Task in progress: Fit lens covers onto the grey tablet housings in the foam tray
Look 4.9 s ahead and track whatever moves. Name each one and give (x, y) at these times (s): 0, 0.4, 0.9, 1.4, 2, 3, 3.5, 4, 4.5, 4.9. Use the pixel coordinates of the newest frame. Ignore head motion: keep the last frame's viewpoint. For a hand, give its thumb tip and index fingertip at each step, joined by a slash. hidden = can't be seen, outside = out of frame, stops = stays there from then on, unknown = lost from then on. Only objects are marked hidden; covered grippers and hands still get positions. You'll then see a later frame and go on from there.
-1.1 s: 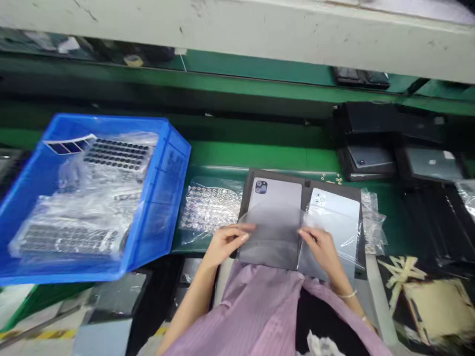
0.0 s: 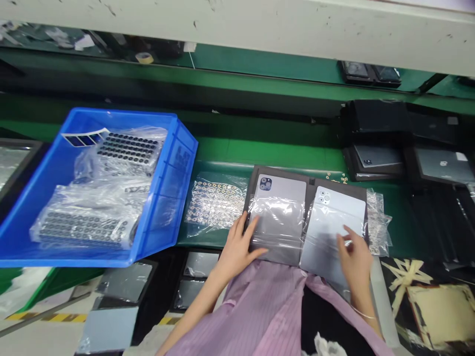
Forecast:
clear zip bag of black lens covers: (379, 221) (379, 221) (379, 221) (379, 221) (379, 221) (385, 222) (368, 239) (345, 241) (348, 240) (347, 235)
left hand: (263, 246)/(257, 217) (260, 257)/(247, 221) (263, 251)/(245, 222) (316, 246)/(305, 222) (319, 225)/(314, 208) (318, 232)/(322, 225) (343, 231)/(339, 223) (311, 213)/(324, 217) (320, 201)/(328, 214) (331, 204)/(334, 221)
right hand: (340, 237)/(343, 228) (341, 279)/(365, 257) (353, 270)/(368, 251) (339, 271)/(360, 254) (387, 260)/(382, 253) (401, 222)/(398, 226) (421, 254)/(412, 244) (375, 265)/(357, 250) unknown

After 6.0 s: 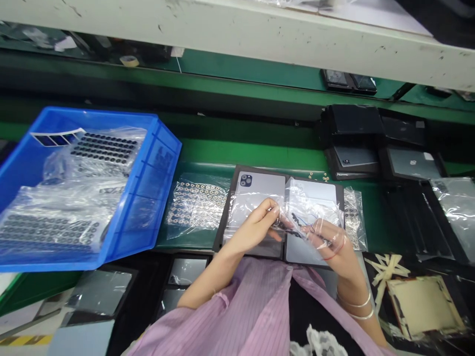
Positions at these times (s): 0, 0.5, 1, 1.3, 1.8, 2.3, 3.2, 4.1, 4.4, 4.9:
clear zip bag of black lens covers: (310, 218) (307, 221) (308, 217) (308, 217) (309, 218) (309, 217) (304, 219) (301, 214) (303, 217) (305, 220)
left hand: (285, 211)/(280, 216) (294, 227)/(284, 215) (290, 220)/(284, 216) (287, 213)/(283, 216) (284, 214)/(285, 216) (280, 212)/(286, 214) (286, 220)/(299, 221) (282, 212)/(297, 210) (280, 209)/(294, 210) (290, 211)/(291, 211)
right hand: (310, 236)/(301, 234) (309, 239)/(300, 237) (307, 232)/(295, 223) (306, 237)/(311, 204) (309, 234)/(304, 230) (309, 234)/(306, 222) (315, 241)/(306, 221) (305, 233)/(298, 222) (308, 234)/(302, 217) (310, 233)/(296, 228)

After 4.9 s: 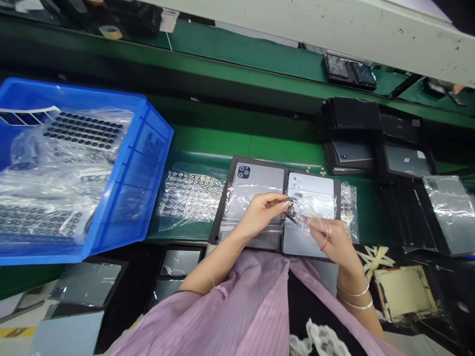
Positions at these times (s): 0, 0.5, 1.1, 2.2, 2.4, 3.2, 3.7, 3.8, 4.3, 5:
clear zip bag of black lens covers: (307, 214) (305, 216) (306, 222) (313, 214) (330, 214) (354, 202) (351, 198) stops
small black lens cover: hidden hidden hidden hidden hidden hidden hidden hidden (314, 219) (328, 211)
small black lens cover: hidden hidden hidden hidden hidden hidden hidden hidden (306, 221) (285, 221)
small black lens cover: hidden hidden hidden hidden hidden hidden hidden hidden (307, 227) (282, 225)
left hand: (291, 205)/(292, 204) (296, 215)/(296, 215) (297, 210)/(292, 221) (291, 211)/(293, 217) (298, 215)/(299, 220) (309, 225)/(307, 226) (322, 206)/(331, 210) (319, 198)/(337, 203) (305, 194)/(336, 200) (291, 204)/(302, 207)
right hand: (310, 226)/(296, 222) (308, 227)/(300, 212) (302, 227)/(300, 231) (329, 218)/(326, 226) (352, 222)/(349, 228) (362, 190)/(361, 192) (352, 208)/(346, 216) (334, 215)/(326, 220) (321, 228)/(313, 226) (324, 213)/(324, 215)

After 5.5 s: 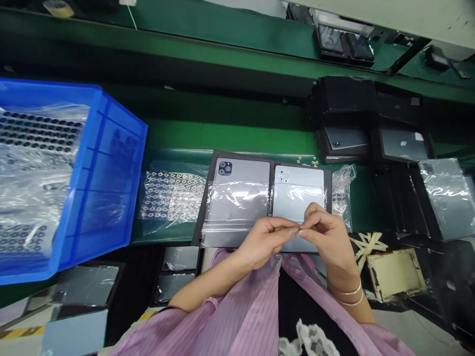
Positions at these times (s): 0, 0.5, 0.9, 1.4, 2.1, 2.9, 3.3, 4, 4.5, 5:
small black lens cover: (299, 228) (298, 233) (298, 230) (296, 205) (287, 175) (282, 173) stops
small black lens cover: hidden hidden hidden hidden hidden (258, 221) (258, 226) (282, 178) stops
left hand: (301, 229)/(303, 231) (297, 235)/(301, 239) (295, 232)/(302, 235) (287, 217)/(292, 219) (276, 220)/(280, 222) (249, 198)/(273, 193) (253, 200)/(276, 195) (253, 205)/(265, 200) (254, 207)/(265, 202) (254, 208)/(264, 203)
right hand: (296, 230)/(301, 231) (298, 234)/(300, 234) (300, 235)/(299, 232) (299, 201)/(296, 206) (289, 176)/(287, 178) (266, 227)/(261, 226) (262, 225)/(259, 229) (283, 177)/(283, 181) (289, 182)/(283, 181) (290, 189)/(283, 180)

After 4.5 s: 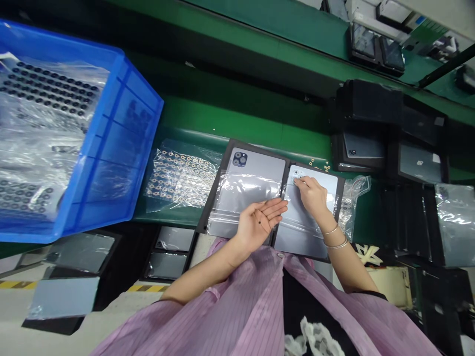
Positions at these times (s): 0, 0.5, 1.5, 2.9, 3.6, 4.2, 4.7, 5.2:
clear zip bag of black lens covers: (353, 197) (353, 197) (353, 197) (353, 197) (353, 197) (353, 197) (352, 193) (370, 199)
small black lens cover: (259, 222) (259, 224) (260, 221) (244, 160) (243, 164) (243, 158) stops
left hand: (266, 204)/(280, 201) (267, 205)/(279, 202) (256, 195)/(280, 192) (209, 200)/(220, 194) (199, 199)/(209, 191) (222, 199)/(217, 203) (314, 214)/(316, 214) (363, 211)/(366, 210)
right hand: (302, 184)/(295, 182) (301, 191)/(295, 181) (282, 216)/(275, 213) (244, 160)/(247, 163) (245, 169)/(242, 166) (316, 176)/(311, 183) (362, 189)/(362, 185) (376, 205)/(378, 191)

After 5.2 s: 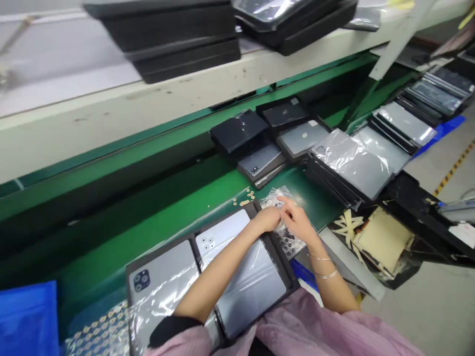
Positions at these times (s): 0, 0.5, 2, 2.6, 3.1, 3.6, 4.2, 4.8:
clear zip bag of black lens covers: (278, 207) (283, 207) (282, 210) (284, 221) stops
small black lens cover: hidden hidden hidden (258, 252) outside outside outside (138, 298)
left hand: (286, 218)/(281, 220) (284, 218)/(286, 203) (276, 217)/(278, 218) (256, 252)/(257, 252) outside outside outside outside
right hand: (279, 213)/(272, 201) (299, 204)/(293, 204) (282, 220)/(281, 218) (282, 222)/(283, 225) (214, 351)/outside outside outside (135, 303)/(150, 296)

